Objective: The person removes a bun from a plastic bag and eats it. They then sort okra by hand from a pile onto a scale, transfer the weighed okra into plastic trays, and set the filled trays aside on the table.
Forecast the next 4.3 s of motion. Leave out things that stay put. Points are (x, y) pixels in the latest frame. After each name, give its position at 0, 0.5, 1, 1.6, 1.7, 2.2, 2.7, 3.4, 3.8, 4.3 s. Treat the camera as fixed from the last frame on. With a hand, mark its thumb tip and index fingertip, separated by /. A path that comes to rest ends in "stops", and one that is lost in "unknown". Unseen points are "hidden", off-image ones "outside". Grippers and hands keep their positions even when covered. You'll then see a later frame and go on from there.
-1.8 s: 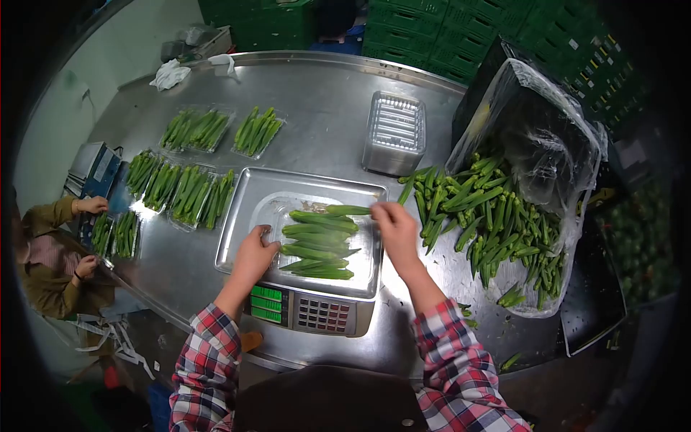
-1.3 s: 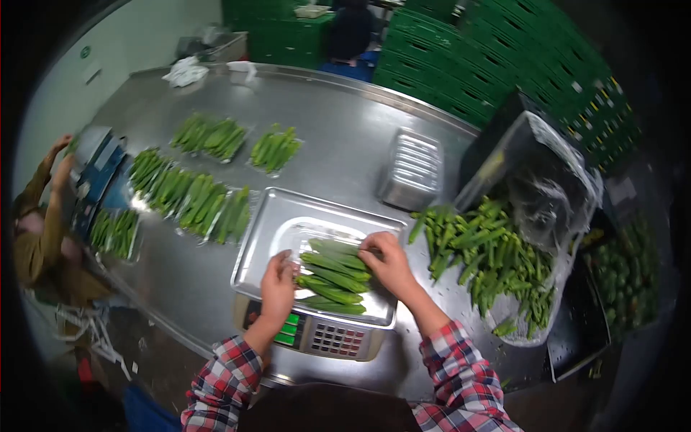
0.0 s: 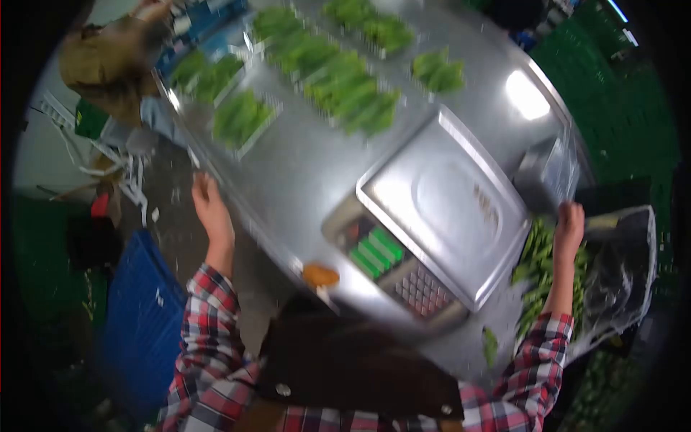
clear plastic tray: (561, 173) (456, 256) (467, 213) (462, 218) stops
large clear plastic bag: (618, 275) (618, 275) (618, 275) (618, 275) (618, 275) (612, 273) (631, 324) (612, 291) (606, 304) (606, 304)
bunch of okra: hidden hidden hidden (519, 329) (504, 339) (489, 336) (488, 344) (479, 344) (482, 346) (473, 353)
left hand: (210, 180)/(201, 174) (330, 246)/(334, 218) (457, 269)/(484, 273) (495, 344)/(506, 322) (504, 339)/(504, 330) (495, 330)/(494, 334) (495, 339)/(493, 342) (487, 337)/(485, 340) (490, 347)/(487, 346) (484, 352)/(482, 350)
right hand: (561, 211)/(564, 204) (463, 299)/(467, 290) (487, 352)/(495, 343) (516, 336)/(518, 332) (503, 345)/(510, 339) (599, 286)/(607, 291) unknown

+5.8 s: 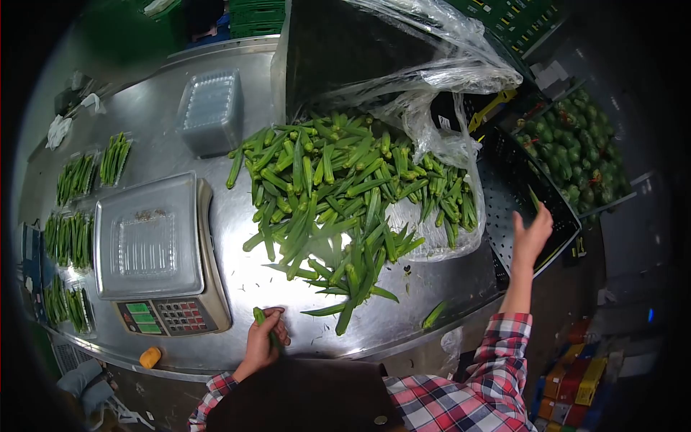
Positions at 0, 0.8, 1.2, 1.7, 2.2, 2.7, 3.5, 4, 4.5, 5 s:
bunch of okra: (266, 325) (266, 323) (274, 328) (323, 338) (321, 333) (305, 347) (302, 346) (301, 343) (347, 251) (324, 286)
single okra pod: (534, 201) (513, 192) (521, 215) stops
left hand: (276, 313)/(280, 312) (277, 310)/(282, 309) (287, 314)/(293, 312) (337, 342)/(341, 327) (320, 335)/(323, 321) (315, 349)/(319, 342) (305, 343)/(313, 327) (304, 341)/(312, 324) (346, 261)/(334, 245) (328, 289)/(322, 269)
right hand: (519, 214)/(538, 203) (519, 194)/(522, 190) (392, 278)/(399, 276) (351, 322)/(359, 319) (347, 319)/(340, 318) (362, 296)/(369, 294) (376, 309)/(384, 304) (388, 246)/(397, 237) (372, 270)/(378, 263) (335, 299)/(349, 273)

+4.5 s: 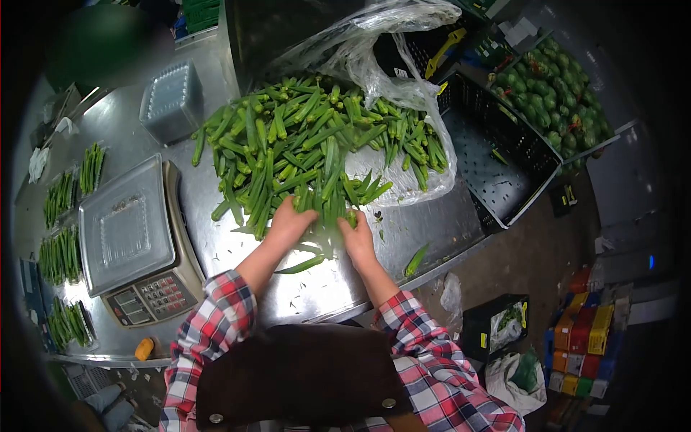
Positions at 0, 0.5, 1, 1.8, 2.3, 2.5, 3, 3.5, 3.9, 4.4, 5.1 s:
golden bun: (145, 349) (145, 349) (145, 349) (145, 349) (145, 349) (145, 349) (144, 348) hidden hidden hidden (172, 352)
bunch of okra: (313, 205) (289, 238) (121, 235) (110, 236) (111, 229) (114, 234) stops
left hand: (310, 212)/(297, 200) (288, 237)/(282, 219) (112, 241)/(117, 229) (98, 270)/(105, 262) (101, 239)/(98, 224) (69, 258)/(65, 247) (146, 356)/(136, 349) unknown
right hand: (339, 219)/(346, 212) (298, 246)/(310, 220) (118, 240)/(119, 212) (111, 208)/(105, 195) (118, 239)/(116, 206) (119, 227)/(119, 200) (158, 343)/(155, 339) (210, 361)/(208, 353) (280, 357)/(283, 357) (305, 240)/(312, 234) (298, 250)/(314, 240)

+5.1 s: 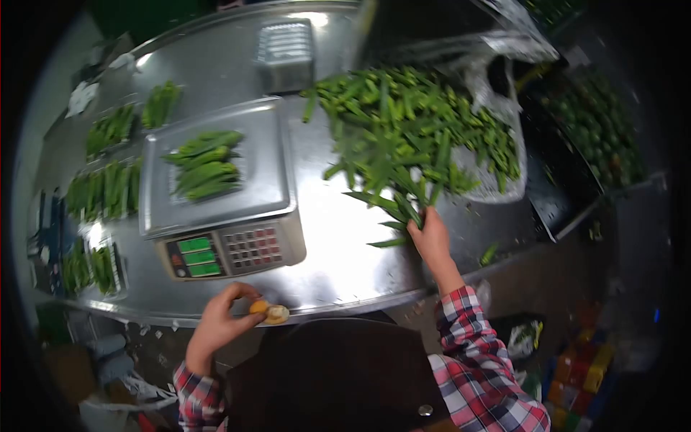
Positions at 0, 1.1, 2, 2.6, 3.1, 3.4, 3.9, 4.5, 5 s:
clear plastic tray: (207, 165) (207, 165) (207, 165) (207, 165) (180, 179) (127, 241) (128, 264) stops
clear plastic tray: hidden hidden hidden hidden hidden hidden hidden (250, 95) (216, 175)
golden bun: (269, 312) (239, 294) stops
small handful of okra: (415, 207) (194, 142) (199, 144) (199, 144) hidden hidden hidden hidden hidden
left hand: (264, 317)/(257, 299) (163, 172)/(165, 162) (109, 223)/(114, 210) (159, 153)/(147, 138) (133, 202)/(133, 192) (111, 275)/(117, 262) (127, 292)/(132, 290) (117, 271)/(106, 260) (233, 207)/(231, 187)
right hand: (409, 222)/(423, 215) (205, 142)/(198, 126) (293, 130)/(296, 118) (245, 133)/(250, 116) (224, 161)/(225, 147) (146, 196)/(144, 183) (275, 70)/(273, 56) (261, 94)/(254, 86) (367, 201)/(372, 188)

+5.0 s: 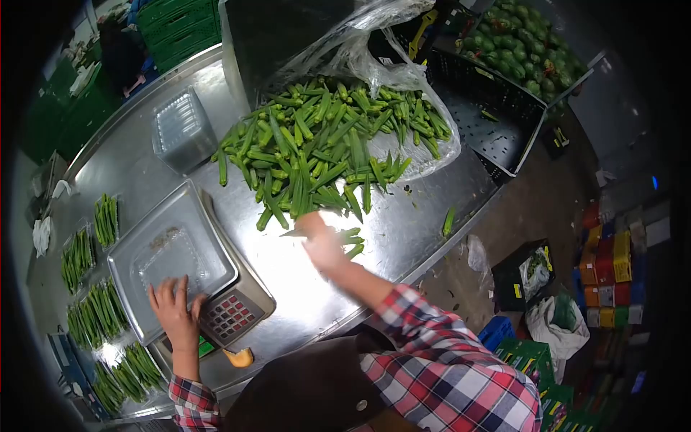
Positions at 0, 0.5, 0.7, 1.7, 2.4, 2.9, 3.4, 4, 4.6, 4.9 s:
bunch of okra: hidden hidden (321, 249) (278, 230) (292, 222) (164, 259) (176, 291) stops
bunch of okra: hidden hidden hidden (363, 202) (359, 178) (311, 188) (159, 282) (163, 276) stops
small handful of okra: hidden hidden hidden hidden hidden hidden hidden (282, 132) (315, 173) (329, 160)
left hand: (191, 295)/(182, 281) (326, 246)/(324, 236) (327, 230)/(332, 229) (281, 215)/(276, 205) (304, 216)/(292, 205) (169, 274)/(155, 246) (162, 309)/(134, 291) (181, 300)/(169, 286) (164, 308)/(153, 293) (164, 307)/(157, 293)
right hand: (298, 238)/(298, 224) (345, 226)/(348, 217) (369, 197)/(378, 191) (375, 199)/(363, 189) (368, 183)/(361, 164) (311, 203)/(307, 177) (167, 289)/(149, 268) (283, 140)/(292, 126) (308, 181)/(320, 172) (313, 168)/(329, 159)

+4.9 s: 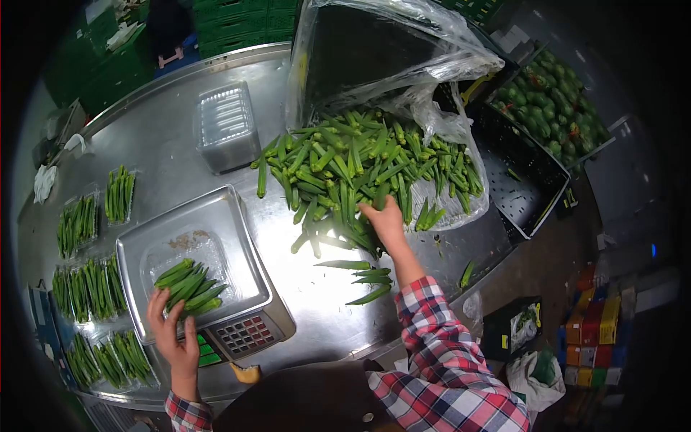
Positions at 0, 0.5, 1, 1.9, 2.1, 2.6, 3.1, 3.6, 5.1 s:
small handful of okra: (377, 199) (388, 232) (513, 235) (353, 232) (366, 232) (179, 259) stops
left hand: (188, 319)/(183, 305) (209, 319)/(208, 310) (230, 322)/(231, 313) (240, 337)/(239, 328) (226, 350)/(221, 342) (189, 388)/(182, 383) (177, 390)/(172, 383) (162, 391)/(158, 384) (154, 342)/(134, 324)
right hand: (362, 204)/(377, 198) (385, 229)/(371, 230) (521, 219)/(515, 217) (360, 245)/(363, 232) (365, 244)/(370, 230) (185, 268)/(183, 243) (211, 234)/(206, 220) (224, 227)/(216, 215) (377, 245)/(385, 232)

